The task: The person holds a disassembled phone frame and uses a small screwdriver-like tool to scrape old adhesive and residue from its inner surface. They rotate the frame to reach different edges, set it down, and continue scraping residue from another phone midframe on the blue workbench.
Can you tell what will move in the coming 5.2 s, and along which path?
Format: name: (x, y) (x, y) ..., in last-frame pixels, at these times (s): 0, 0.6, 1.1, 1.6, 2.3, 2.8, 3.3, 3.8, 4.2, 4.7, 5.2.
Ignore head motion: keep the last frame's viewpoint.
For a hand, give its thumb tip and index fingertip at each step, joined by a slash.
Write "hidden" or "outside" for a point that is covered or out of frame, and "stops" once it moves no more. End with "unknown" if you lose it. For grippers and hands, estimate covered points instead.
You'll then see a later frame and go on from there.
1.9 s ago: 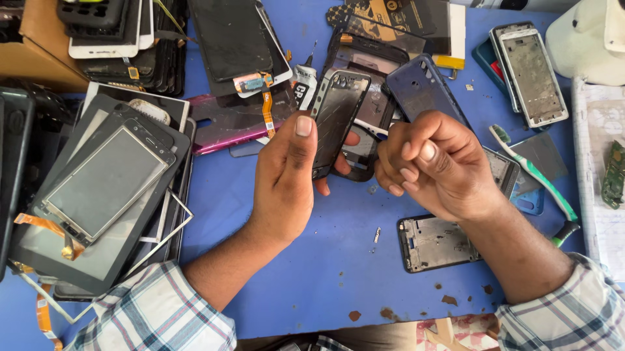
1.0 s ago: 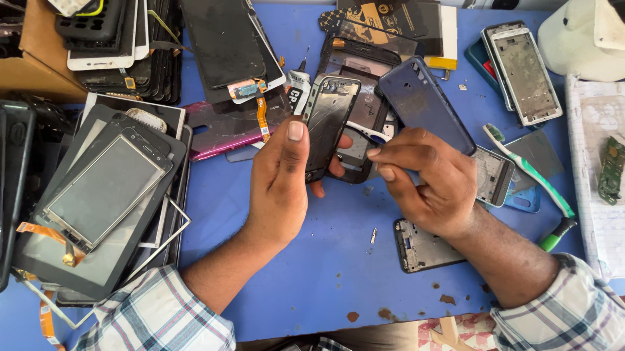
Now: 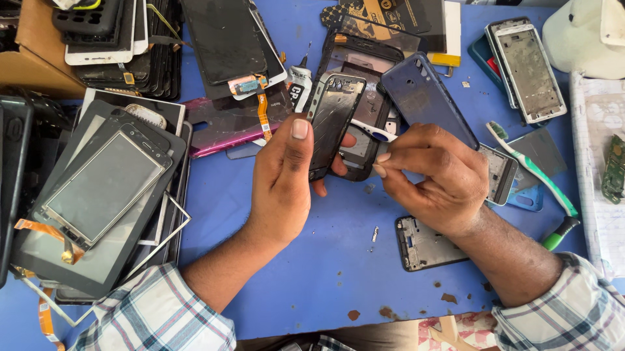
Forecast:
black-edged metal phone frame: (332, 125) (404, 119) (392, 116) (380, 123) (376, 121) (353, 125) (347, 123) (349, 128) (352, 130) (351, 131) (333, 135)
left hand: (299, 124)/(339, 137) (372, 119)/(404, 133) (366, 112)/(393, 121) (355, 122)/(382, 128) (349, 120)/(376, 123) (321, 122)/(352, 124) (315, 121)/(348, 126) (318, 126)/(349, 133) (320, 129)/(352, 135) (321, 129)/(351, 137) (265, 121)/(351, 126)
right hand: (374, 162)/(394, 158) (448, 147)/(465, 143) (472, 126)/(460, 125) (464, 127)/(458, 121) (466, 119)/(464, 124) (440, 131)/(438, 139) (431, 139)/(428, 144) (483, 105)/(464, 153) (487, 105)/(471, 155) (500, 112)/(462, 150) (479, 129)/(456, 156)

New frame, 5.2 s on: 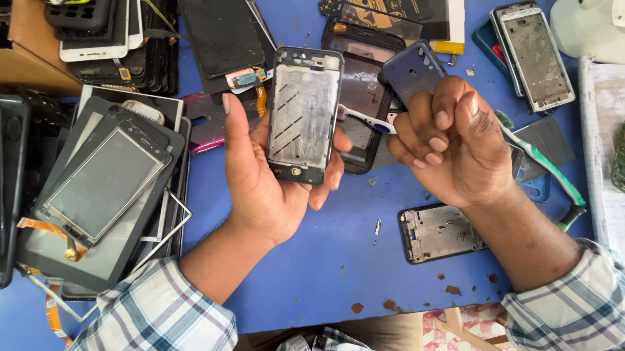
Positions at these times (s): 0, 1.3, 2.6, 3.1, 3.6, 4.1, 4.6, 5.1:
black-edged metal phone frame: (304, 115) (278, 61) (305, 66) (302, 64) (314, 77) (326, 85) (326, 90) (324, 99)
blue, white and pink toothbrush: hidden (377, 100) (404, 79) (405, 78) (393, 80) (391, 103) (392, 116) (391, 104)
left hand: (218, 100)/(326, 104) (188, 55)/(294, 62) (228, 57)/(320, 66) (226, 58)/(318, 66) (243, 68)/(335, 76) (268, 85)/(339, 74) (292, 93)/(343, 83) (276, 79)/(329, 109)
right hand: (479, 101)/(452, 136) (383, 61)/(384, 74) (382, 84)/(397, 53) (384, 80)/(390, 53) (391, 84)/(377, 49) (374, 95)/(371, 77) (370, 106)/(365, 88) (375, 93)/(372, 82)

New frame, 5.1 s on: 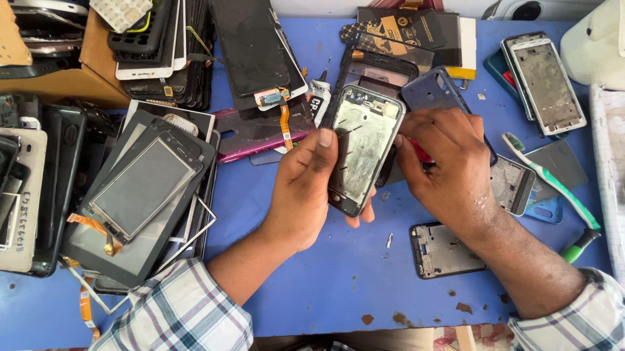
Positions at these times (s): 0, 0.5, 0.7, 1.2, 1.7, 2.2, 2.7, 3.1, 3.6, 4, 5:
black-edged metal phone frame: (361, 149) (338, 172) (319, 194) (319, 203) (320, 202) (380, 176) (376, 184) (371, 196) (355, 174) (358, 167) (396, 182)
blue, white and pink toothbrush: (415, 148) (400, 139) (395, 141) (389, 145) (389, 146) (404, 171) stops
green and black screwdriver: (572, 253) (572, 253) (572, 253) (572, 253) (572, 253) (572, 253) (572, 253) (572, 253) (572, 253) (572, 253) outside
left hand: (323, 135)/(364, 156) (335, 142)/(347, 179) (339, 162)/(330, 217) (342, 213)/(340, 246) (341, 205)/(342, 242) (353, 168)/(345, 190) (359, 181)/(345, 196) (375, 203)/(366, 189) (364, 167)/(357, 151) (369, 155)/(361, 143) (402, 173)/(404, 150)
right hand: (402, 139)/(400, 131) (403, 137)/(398, 128) (404, 142)/(398, 132) (399, 144)/(395, 141) (398, 146)/(394, 143) (435, 136)/(415, 125) (417, 144)/(418, 137) (405, 159)/(408, 149) (523, 180)/(508, 135) outside outside

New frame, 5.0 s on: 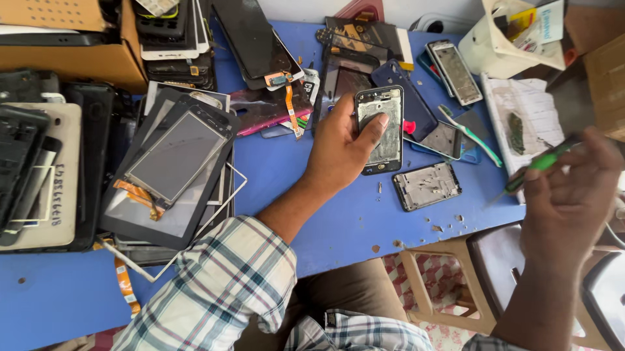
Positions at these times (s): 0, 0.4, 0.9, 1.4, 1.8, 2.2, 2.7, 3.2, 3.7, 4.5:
black-edged metal phone frame: (379, 130) (356, 113) (355, 131) (354, 134) (355, 137) (360, 139) (364, 137) (367, 130) (371, 131) (371, 134)
green and black screwdriver: (543, 163) (467, 109) (465, 167) (451, 176) (437, 175) (441, 176) (446, 192) (446, 183) (450, 169) (437, 154)
left hand: (384, 120)/(381, 105) (359, 101)/(350, 95) (356, 125)/(344, 123) (353, 125)/(344, 118) (353, 132)/(343, 135) (357, 134)/(347, 140) (360, 132)/(352, 136) (362, 130)/(355, 129) (365, 136)/(360, 128) (370, 140)/(370, 124)
right hand: (529, 170)/(584, 137) (452, 116)/(536, 102) (455, 159)/(438, 141) (447, 173)/(423, 169) (436, 173)/(453, 147) (423, 163)/(445, 146) (447, 171)/(426, 162) (429, 171)/(445, 153) (429, 155)/(460, 145) (422, 144)/(474, 130)

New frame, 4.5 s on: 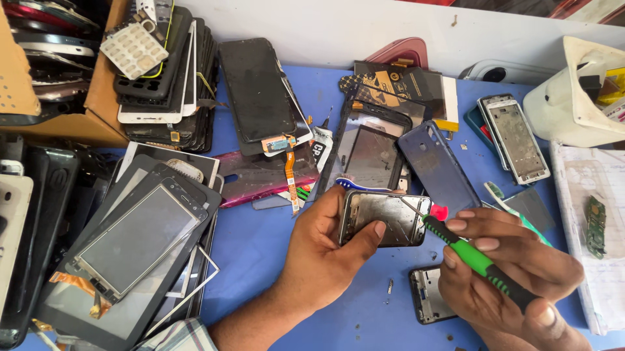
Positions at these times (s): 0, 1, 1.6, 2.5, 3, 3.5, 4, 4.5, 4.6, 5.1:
black-edged metal phone frame: (385, 218) (387, 224) (388, 228) (374, 225) (390, 241) (336, 303) (338, 288) (340, 298) stops
green and black screwdriver: (472, 257) (476, 260) (482, 265) (452, 241) (473, 258) (385, 314) (361, 288) (368, 285) (369, 283) (375, 285)
left hand: (382, 226)/(385, 205) (385, 234)/(388, 211) (387, 236)/(390, 216) (371, 229)/(373, 217) (383, 252)/(368, 250) (331, 303)/(320, 299) (324, 291)/(288, 288) (325, 324)/(308, 280) (325, 323)/(311, 282) (327, 326)/(315, 292)
right hand: (451, 240)/(528, 249) (454, 246)/(500, 248) (454, 245)/(473, 239) (435, 240)/(522, 269) (443, 242)/(500, 247) (366, 303)/(409, 313) (353, 279)/(372, 281) (350, 273)/(381, 271) (354, 270)/(385, 267) (374, 273)/(389, 265)

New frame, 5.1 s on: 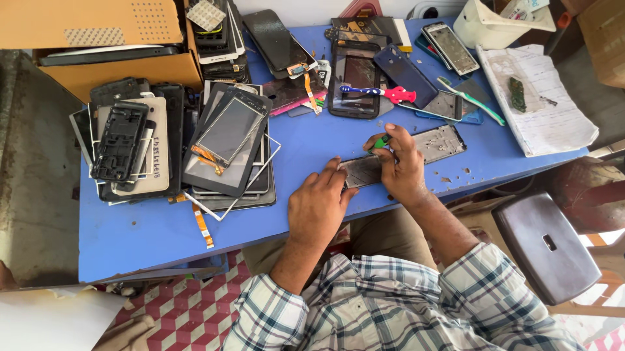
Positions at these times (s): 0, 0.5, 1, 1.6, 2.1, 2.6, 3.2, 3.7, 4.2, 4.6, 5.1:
black-edged metal phone frame: (362, 172) (361, 173) (354, 173) (355, 173) (359, 181) (368, 184) (370, 182) (369, 181) stops
green and black screwdriver: (381, 142) (377, 144) (371, 143) (369, 147) (372, 158) (413, 184) (427, 182) (421, 178) (408, 167) (400, 164) (397, 167)
left hand: (356, 194)/(342, 172) (352, 197)/(339, 177) (345, 194)/(332, 175) (345, 193)/(331, 176) (349, 204)/(336, 183) (359, 208)/(345, 195) stops
right hand: (379, 142)/(386, 116) (365, 148)/(383, 124) (364, 147)/(371, 122) (360, 151)/(370, 125) (369, 166)/(374, 144) (404, 189)/(423, 164) (425, 185)/(453, 164) (416, 184)/(445, 154) (404, 172)/(432, 145) (393, 173)/(420, 148) (389, 177)/(417, 153)

